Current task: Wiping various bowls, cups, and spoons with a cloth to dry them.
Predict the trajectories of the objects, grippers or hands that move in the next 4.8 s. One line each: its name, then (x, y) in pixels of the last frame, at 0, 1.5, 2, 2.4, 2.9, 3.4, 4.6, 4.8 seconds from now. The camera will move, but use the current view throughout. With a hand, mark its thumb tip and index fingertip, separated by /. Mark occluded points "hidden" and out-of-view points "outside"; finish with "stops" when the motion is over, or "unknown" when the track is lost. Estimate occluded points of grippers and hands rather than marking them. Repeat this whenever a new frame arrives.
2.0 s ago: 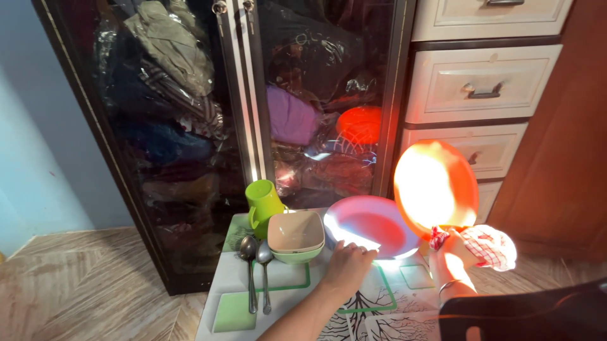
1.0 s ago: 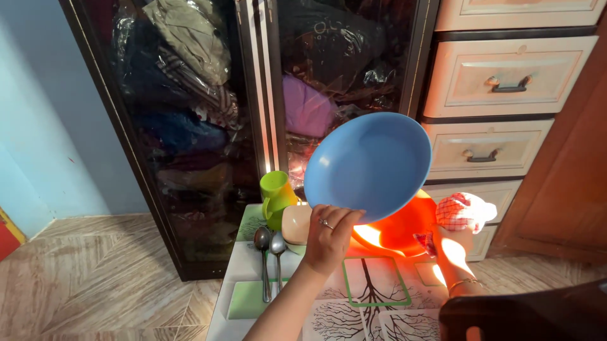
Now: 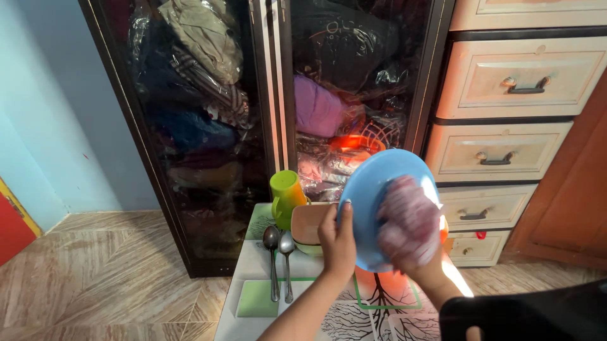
blue plastic plate: (387, 209) (401, 238) (385, 247) (385, 242) (383, 242) (379, 247) (382, 240) (372, 240)
red and white checked cloth: (409, 223) (355, 251) (442, 210) (365, 251) (374, 246) (403, 185) (351, 238) (407, 193)
left hand: (347, 205)/(354, 214) (344, 198)/(359, 203) (357, 204)/(357, 210) (346, 203)/(355, 204) (348, 204)/(350, 203) (347, 202)/(347, 204) (337, 206)/(346, 201) (333, 199)/(339, 196)
right hand: (395, 225)/(397, 203) (355, 285)/(357, 252) (423, 227)/(427, 212) (357, 283)/(359, 265) (380, 236)/(377, 220) (396, 209)/(397, 192) (349, 277)/(347, 251) (393, 228)/(393, 207)

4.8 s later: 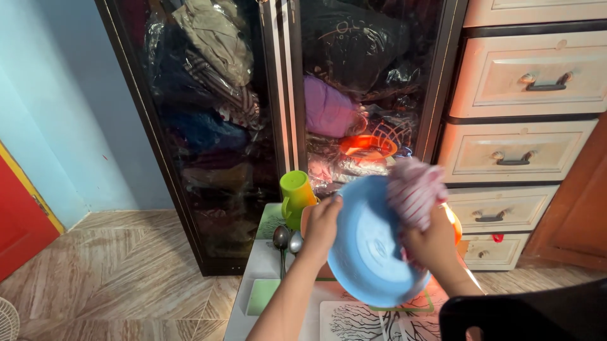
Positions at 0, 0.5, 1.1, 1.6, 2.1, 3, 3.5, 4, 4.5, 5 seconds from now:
blue plastic plate: (378, 241) (356, 190) (349, 189) (351, 186) (356, 190) (355, 198) (357, 197) (361, 196) (361, 200) (353, 191)
red and white checked cloth: (415, 194) (369, 220) (416, 198) (377, 217) (364, 228) (395, 208) (377, 216) (344, 241) (389, 209) (436, 195)
left hand: (339, 199)/(346, 196) (297, 191)/(309, 184) (292, 192)/(300, 184) (291, 193)/(303, 183) (294, 194)/(309, 184) (299, 196)/(309, 188) (300, 195)/(312, 189) (303, 199)/(314, 195) (306, 198)/(313, 191) (293, 196)/(305, 186)
right hand: (400, 229)/(400, 208) (364, 253)/(374, 220) (397, 217)/(394, 203) (354, 243)/(365, 210) (365, 239)/(380, 204) (388, 230)/(391, 211) (361, 256)/(365, 221) (348, 279)/(347, 256) (386, 226)/(392, 206) (408, 210)/(412, 197)

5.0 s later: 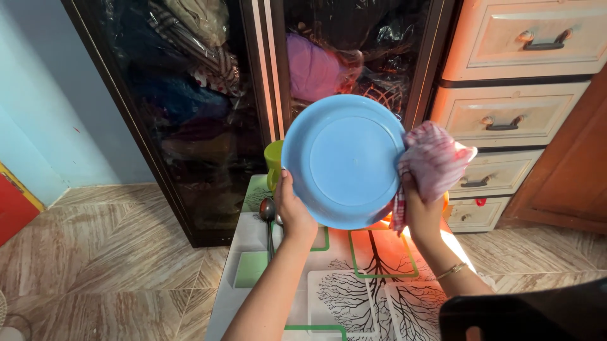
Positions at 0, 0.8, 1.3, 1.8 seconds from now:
blue plastic plate: (345, 162) (412, 149) (399, 186) (396, 187)
red and white checked cloth: (433, 163) (405, 174) (376, 191) (399, 175)
left hand: (281, 171)/(294, 159) (317, 177)/(320, 172) (302, 194)/(293, 172) (287, 184)/(280, 166)
right hand: (403, 180)/(408, 166) (401, 195)/(408, 185) (380, 212)/(382, 191) (391, 202)/(394, 188)

